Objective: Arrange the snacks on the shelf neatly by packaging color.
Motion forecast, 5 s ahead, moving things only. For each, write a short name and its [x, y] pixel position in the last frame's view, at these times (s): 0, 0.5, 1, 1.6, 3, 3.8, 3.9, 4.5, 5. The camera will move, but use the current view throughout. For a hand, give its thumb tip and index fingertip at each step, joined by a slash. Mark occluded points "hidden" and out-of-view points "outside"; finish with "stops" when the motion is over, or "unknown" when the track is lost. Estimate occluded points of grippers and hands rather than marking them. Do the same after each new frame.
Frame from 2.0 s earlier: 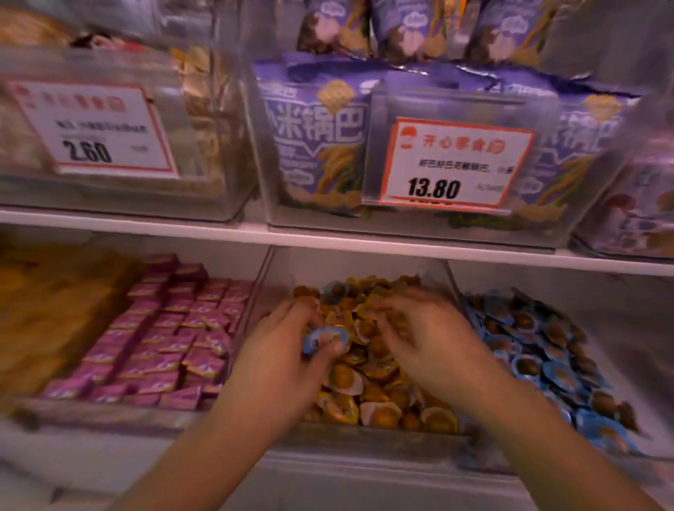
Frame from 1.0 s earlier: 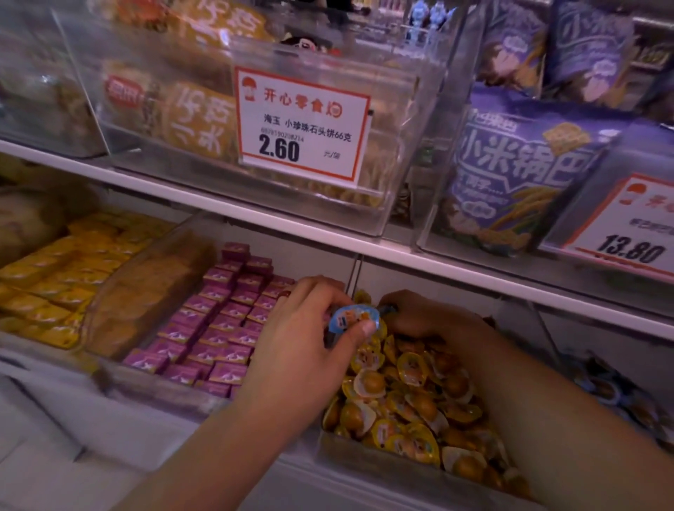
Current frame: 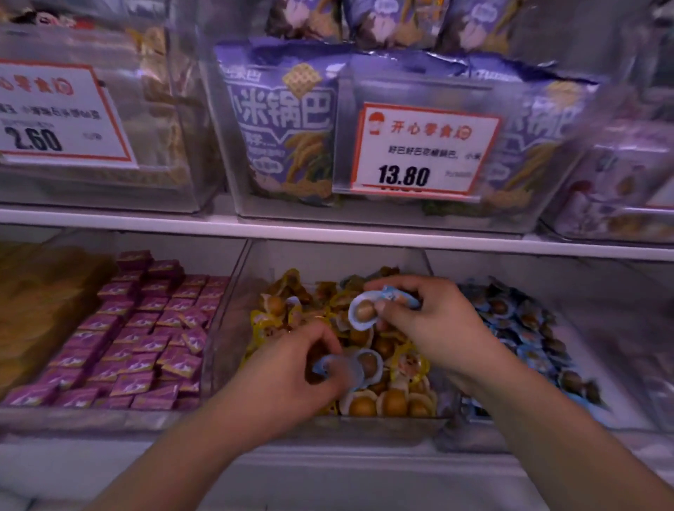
blue egg-shaped snack cup: [335, 368] [333, 341] [313, 306] [482, 320] hidden hidden hidden hidden hidden
blue egg-shaped snack cup: [368, 310] [378, 308] [379, 335] [490, 295] hidden hidden hidden hidden hidden
blue egg-shaped snack cup: [368, 366] [368, 366] [368, 366] [367, 363] [314, 319] [388, 329] [384, 331] [475, 312] hidden
left hand: [353, 377]/[338, 352] [353, 351]/[337, 337] [330, 310]/[316, 299] [398, 387]/[381, 347] [332, 309]/[329, 281] [364, 385]/[360, 353] [361, 377]/[358, 346] [366, 274]/[358, 262] unknown
right hand: [377, 298]/[365, 292] [390, 294]/[378, 292] [365, 296]/[357, 301] [495, 278]/[483, 306] [360, 301]/[334, 304] [379, 332]/[376, 315] [375, 332]/[372, 320] [461, 309]/[465, 288] [427, 316]/[434, 275]

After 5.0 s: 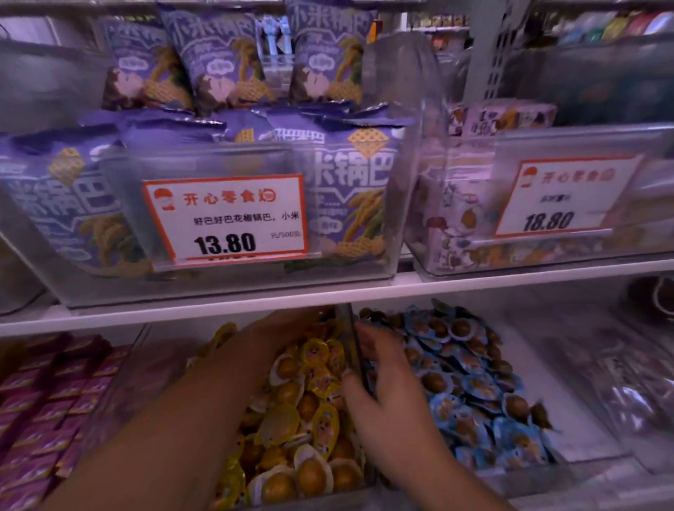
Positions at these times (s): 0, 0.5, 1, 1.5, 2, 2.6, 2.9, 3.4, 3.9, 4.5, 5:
blue egg-shaped snack cup: hidden hidden [294, 412] [274, 435] [251, 462] [216, 458] stops
blue egg-shaped snack cup: hidden [329, 309] [291, 375] [277, 389] [247, 382] [208, 372] [254, 359] [333, 357] [365, 336] [422, 306] hidden
blue egg-shaped snack cup: hidden hidden hidden [278, 360] [284, 372] [262, 359] [254, 411] [296, 394] [341, 377] [406, 327] hidden
right hand: [342, 366]/[347, 319] [341, 363]/[351, 317] [341, 371]/[350, 326] [296, 385]/[280, 349] [273, 381]/[269, 364] [256, 346]/[256, 351] [265, 351]/[221, 367] [311, 334]/[293, 337] [336, 334]/[333, 340] [398, 314]/[399, 305] [359, 325]/[342, 312]

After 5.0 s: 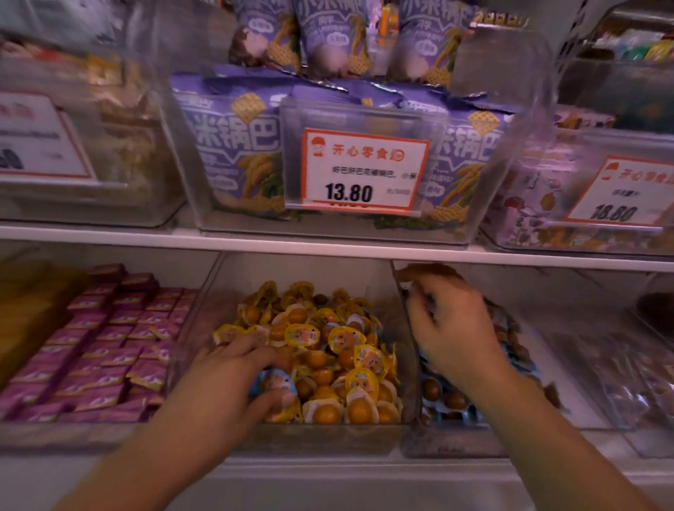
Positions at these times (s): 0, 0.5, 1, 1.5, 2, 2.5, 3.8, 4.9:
blue egg-shaped snack cup: [276, 388] [276, 388] [270, 376] [292, 336] [311, 333] [337, 338] hidden hidden
blue egg-shaped snack cup: [258, 385] [235, 329] [249, 325] [260, 322] [290, 334] [313, 301] hidden hidden
blue egg-shaped snack cup: [358, 323] [338, 317] [320, 311] [331, 321] [343, 312] [350, 333] hidden hidden
left hand: [296, 398]/[290, 378] [261, 326]/[262, 315] [280, 384]/[288, 364] [284, 322]/[280, 304] [306, 344]/[313, 335] [327, 303]/[319, 272] [314, 329]/[325, 326] [379, 339]/[380, 322]
right hand: [412, 288]/[396, 277] [323, 348]/[315, 324] [326, 317]/[320, 306] [327, 322]/[331, 312] [340, 308]/[341, 298] [330, 313]/[321, 308] [395, 325]/[400, 294] [395, 321]/[400, 293]

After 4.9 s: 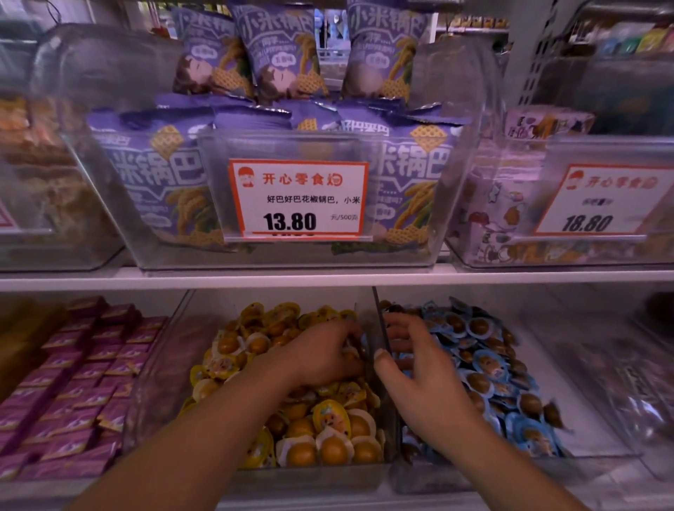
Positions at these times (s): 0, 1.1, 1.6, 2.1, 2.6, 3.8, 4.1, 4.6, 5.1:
blue egg-shaped snack cup: hidden [219, 348] [297, 377] hidden hidden hidden hidden hidden hidden
left hand: [366, 362]/[367, 343] [225, 344]/[230, 304] [312, 384]/[310, 312] [365, 400]/[369, 363] [293, 387]/[291, 359] [344, 390]/[345, 360] [285, 339]/[290, 333] [346, 397]/[329, 333] [355, 396]/[357, 350]
right hand: [375, 346]/[380, 314] [286, 342]/[275, 338] [300, 347]/[291, 355] [487, 288]/[475, 292] [368, 345]/[361, 319] [371, 352]/[355, 321] [371, 349]/[356, 322] [369, 352]/[356, 323] [370, 354]/[356, 323]

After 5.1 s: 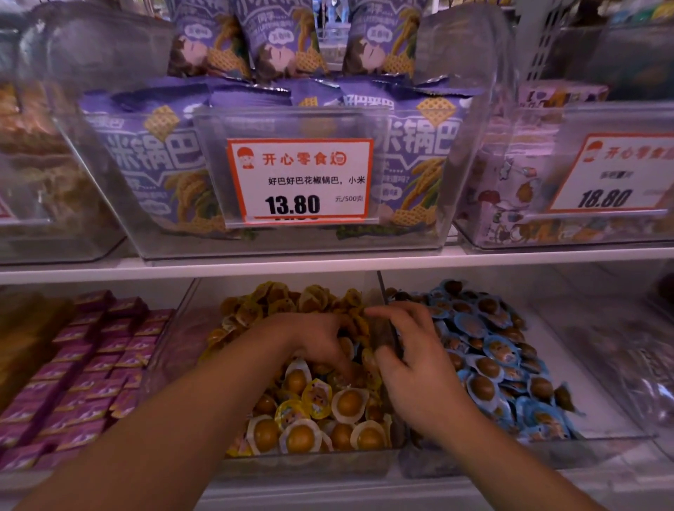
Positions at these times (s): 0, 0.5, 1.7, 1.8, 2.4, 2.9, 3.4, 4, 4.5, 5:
blue egg-shaped snack cup: hidden [327, 317] [201, 427] [201, 427] [238, 409] [268, 399] [257, 378] [277, 336] hidden hidden
left hand: [363, 383]/[364, 337] [340, 340]/[338, 322] [273, 356]/[218, 280] [275, 353]/[222, 283] [260, 416]/[256, 400] [261, 399]/[256, 375] [270, 418]/[263, 379] [311, 360]/[311, 309] [343, 388]/[351, 346] [360, 347]/[363, 329]
right hand: [378, 341]/[362, 310] [374, 339]/[362, 313] [268, 385]/[264, 363] [249, 441]/[255, 365] [289, 381]/[258, 366] [291, 393]/[276, 360] [303, 346]/[291, 343] [304, 324]/[294, 327] [484, 288]/[486, 276] [397, 321]/[382, 292]

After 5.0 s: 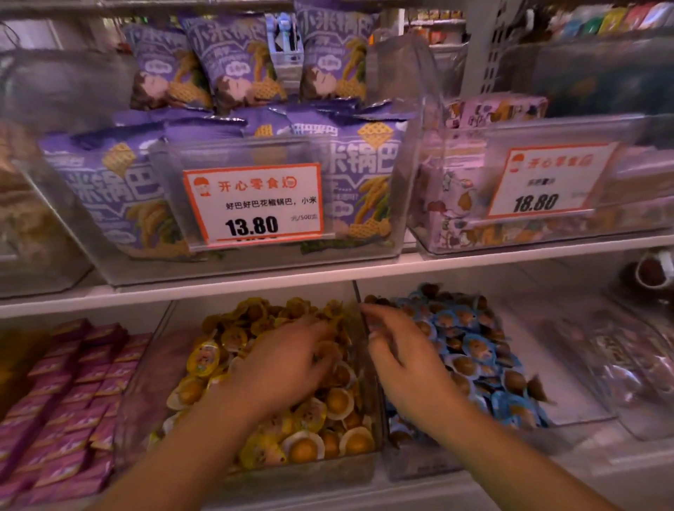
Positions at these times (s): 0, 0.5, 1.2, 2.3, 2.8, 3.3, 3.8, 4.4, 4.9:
blue egg-shaped snack cup: hidden hidden hidden hidden [293, 383] [260, 369] [216, 349] [211, 381] [210, 372]
blue egg-shaped snack cup: hidden hidden hidden hidden [313, 381] [313, 381] [313, 381] [315, 355] [317, 332]
left hand: [339, 356]/[342, 338] [293, 345]/[281, 330] [321, 369]/[324, 339] [317, 365]/[322, 351] [313, 349]/[317, 332] [348, 380]/[355, 354] [217, 352]/[224, 323] [223, 379]/[230, 355] [233, 368]/[235, 350]
right hand: [371, 328]/[355, 300] [374, 322]/[359, 299] [373, 321]/[359, 300] [371, 322]/[359, 301] [372, 322]/[360, 299] [371, 322]/[358, 301] [352, 313]/[338, 293] [293, 393]/[292, 375] [300, 328]/[298, 337]

